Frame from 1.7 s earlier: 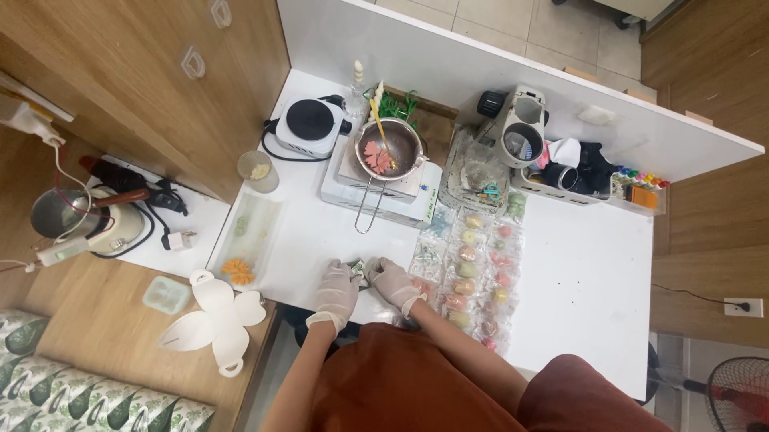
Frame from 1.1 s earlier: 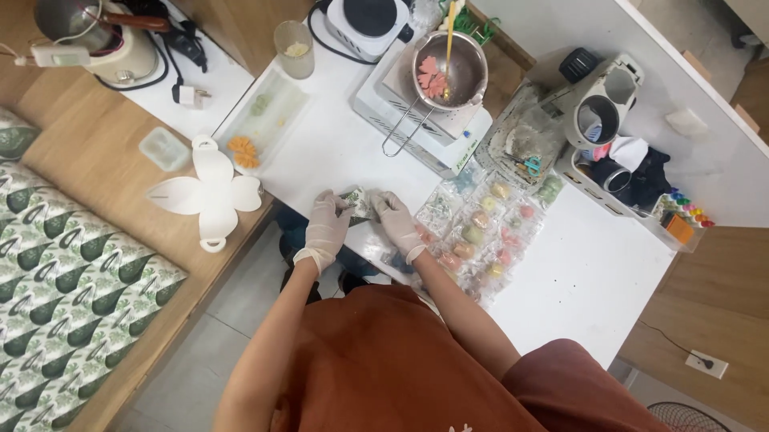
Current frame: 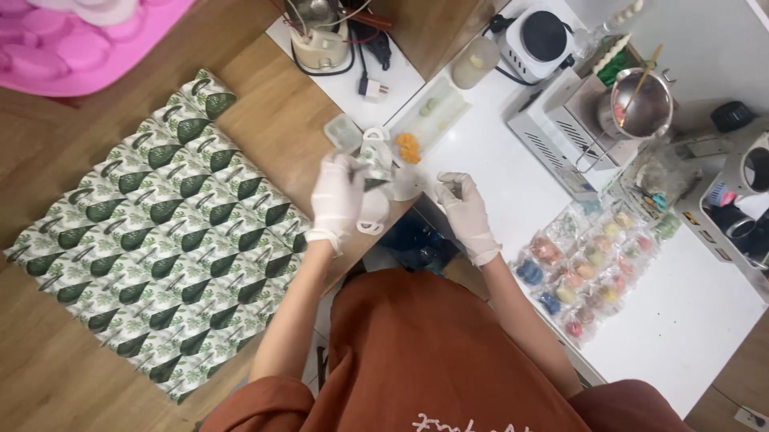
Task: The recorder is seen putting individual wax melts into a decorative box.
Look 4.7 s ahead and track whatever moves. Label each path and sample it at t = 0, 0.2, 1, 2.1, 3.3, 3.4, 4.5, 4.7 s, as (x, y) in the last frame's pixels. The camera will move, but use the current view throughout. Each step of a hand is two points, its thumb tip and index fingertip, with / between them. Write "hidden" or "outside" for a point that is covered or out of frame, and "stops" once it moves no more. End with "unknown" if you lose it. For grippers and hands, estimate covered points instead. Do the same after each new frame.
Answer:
green leaf-patterned folding gift box: (375, 166) (292, 115) (247, 113) (250, 141) stops
green leaf-patterned folding gift box: (374, 202) (374, 202) (374, 202) (383, 174) (533, 199) stops
green wax melt in clear wrapper: (668, 224) (668, 224) (668, 224) (668, 224) (668, 224) (668, 224) (666, 230) (697, 245)
left hand: (364, 171)/(358, 168) (287, 122)/(274, 121) (250, 129)/(236, 93) (332, 194)/(319, 182) (492, 265)/(487, 252) (511, 270)/(504, 258) (549, 295)/(537, 282) (544, 293)/(532, 279)
right hand: (439, 189)/(441, 179) (431, 191)/(431, 185) (398, 205)/(396, 196) (422, 176)/(426, 186) (602, 218)/(595, 218) (644, 242)/(634, 237) (668, 225)/(662, 226) (695, 239)/(691, 242)

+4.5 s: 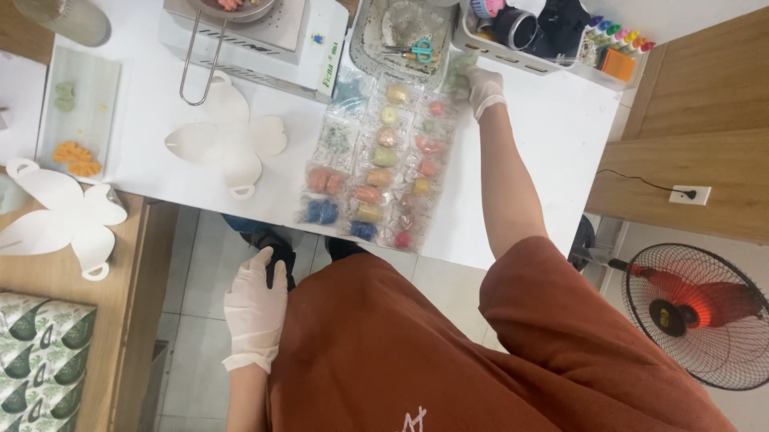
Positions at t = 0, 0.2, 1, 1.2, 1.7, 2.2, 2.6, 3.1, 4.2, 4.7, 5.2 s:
green leaf-patterned folding gift box: (228, 138) (228, 138) (228, 138) (228, 138) (228, 138) (246, 163) (228, 188) (224, 185) (220, 179) (208, 178) (217, 175)
green wax melt in clear wrapper: (460, 76) (485, 79) (257, 145) (259, 146) (259, 149) (260, 159) (242, 176) (245, 175) (244, 170) hidden hidden
left hand: (278, 263)/(267, 251) (276, 262)/(265, 250) (192, 277)/(186, 261) (180, 277)/(178, 261) (192, 269)/(191, 253) (272, 204)/(291, 217) (221, 217)/(223, 221) (214, 213)/(212, 205) (225, 184)/(197, 186) (239, 191)/(190, 155) (246, 187)/(220, 148)
right hand: (461, 67)/(460, 71) (483, 72)/(484, 78) (259, 148)/(269, 134) (259, 149)/(269, 133) (259, 153)/(268, 139) (276, 127)/(276, 118) (241, 176)/(253, 152) (237, 186)/(228, 164) (244, 171)/(258, 149) (253, 185)/(235, 162) (237, 184)/(239, 170)

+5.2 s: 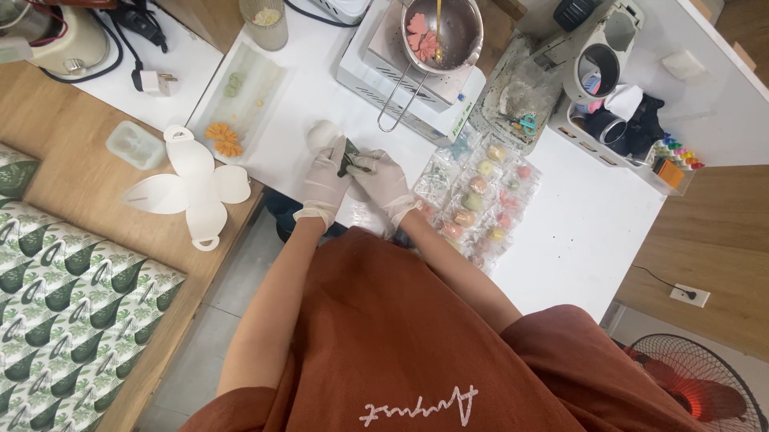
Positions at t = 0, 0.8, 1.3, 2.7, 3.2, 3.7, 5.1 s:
green leaf-patterned folding gift box: (345, 158) (352, 167) (361, 167) (357, 170) (347, 168) (352, 174) (339, 198)
left hand: (349, 175)/(342, 136) (339, 181)/(336, 148) (355, 175)/(355, 156) (336, 170)/(334, 157) (324, 204)/(321, 204) (340, 179)/(340, 161) (344, 220)/(324, 206)
right hand: (351, 170)/(353, 159) (360, 170)/(357, 163) (367, 170)/(364, 160) (370, 159)/(352, 152) (356, 166)/(353, 163) (359, 182)/(357, 173) (352, 216)/(339, 206)

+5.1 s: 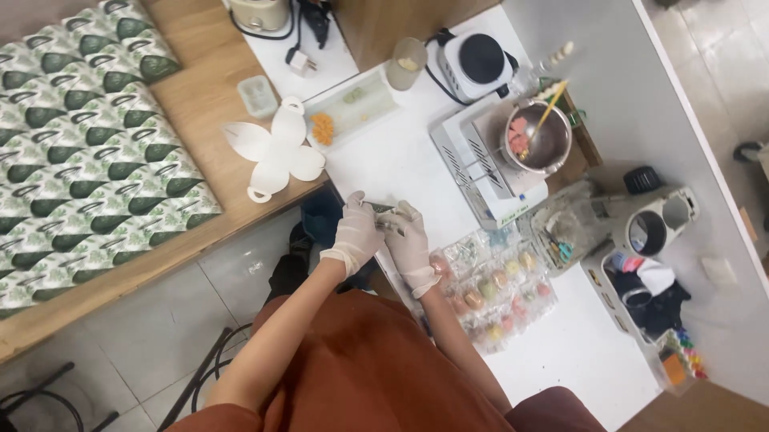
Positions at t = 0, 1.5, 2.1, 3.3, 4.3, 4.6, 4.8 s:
green leaf-patterned folding gift box: (381, 216) (151, 78) (162, 81) stops
green leaf-patterned folding gift box: (278, 150) (278, 150) (277, 137) (358, 197) (415, 182) stops
left hand: (378, 232)/(368, 212) (62, 207)/(38, 190) (168, 179)/(171, 165) (276, 212)/(283, 199) (367, 266)/(369, 252) (372, 271)/(374, 256) (374, 275)/(375, 259)
right hand: (386, 233)/(381, 218) (152, 68)/(148, 63) (291, 121)/(319, 120) (417, 201)/(415, 206) (544, 298)/(542, 300) (535, 306)/(534, 309) (527, 303)/(536, 318)

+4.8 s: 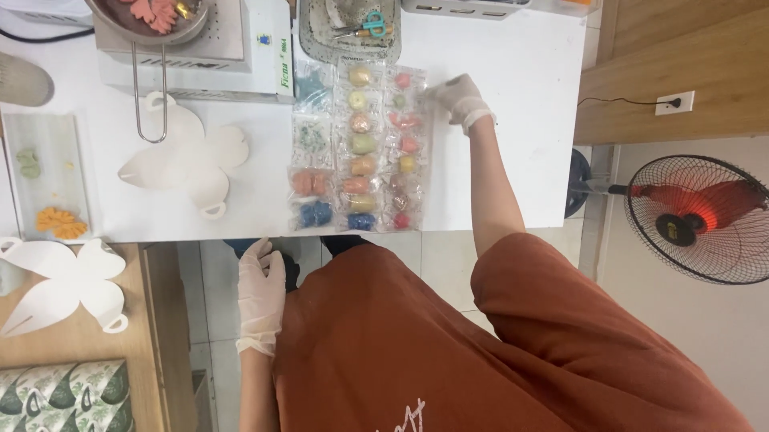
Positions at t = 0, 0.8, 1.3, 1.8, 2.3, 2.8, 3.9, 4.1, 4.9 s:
green leaf-patterned folding gift box: (186, 157) (186, 157) (186, 157) (186, 157) (186, 157) (186, 157) (185, 157) (177, 178) (141, 195)
blue wax melt in clear wrapper: (315, 214) (315, 214) (315, 214) (315, 214) (319, 212) (275, 234) (165, 165) (163, 180) (113, 204)
left hand: (276, 255)/(265, 240) (274, 231)/(270, 216) (244, 241)/(242, 226) (316, 201)/(303, 200) (332, 200)/(328, 198) (294, 225)/(291, 214) (244, 193)/(250, 193) (197, 216)/(200, 215) (173, 199)/(118, 179)
right hand: (422, 92)/(449, 87) (404, 217)/(427, 216) (410, 210)/(442, 207) (405, 206)/(415, 201) (336, 226)/(347, 202) (309, 222)/(322, 208) (201, 145)/(207, 91) (196, 149)/(206, 119) (191, 195)/(184, 163)

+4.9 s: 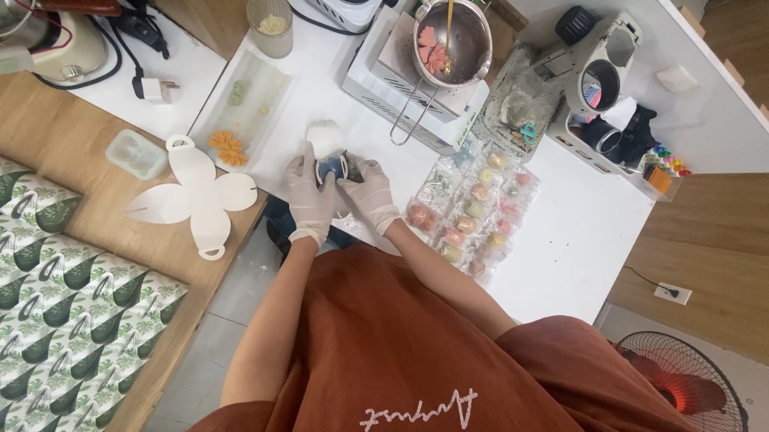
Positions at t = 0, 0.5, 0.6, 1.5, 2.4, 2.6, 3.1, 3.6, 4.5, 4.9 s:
green leaf-patterned folding gift box: (330, 167) (337, 166) (336, 166) (341, 177) (355, 178) (358, 178) (356, 180) (349, 178) (359, 187) (362, 193)
left hand: (330, 177)/(304, 143) (343, 183)/(335, 145) (340, 183)/(335, 146) (323, 197)/(292, 168) (352, 176)/(352, 172) (352, 178)/(352, 173) (351, 183)/(347, 172) (323, 213)/(317, 210) (350, 192)/(348, 178) (359, 194)/(361, 186)
right hand: (341, 180)/(348, 155) (349, 181)/(341, 165) (345, 180)/(343, 169) (356, 182)/(352, 173) (360, 178)/(357, 170) (367, 176)/(366, 158) (366, 177)/(365, 163) (362, 166)/(350, 161) (367, 191)/(364, 183) (371, 192)/(366, 185)

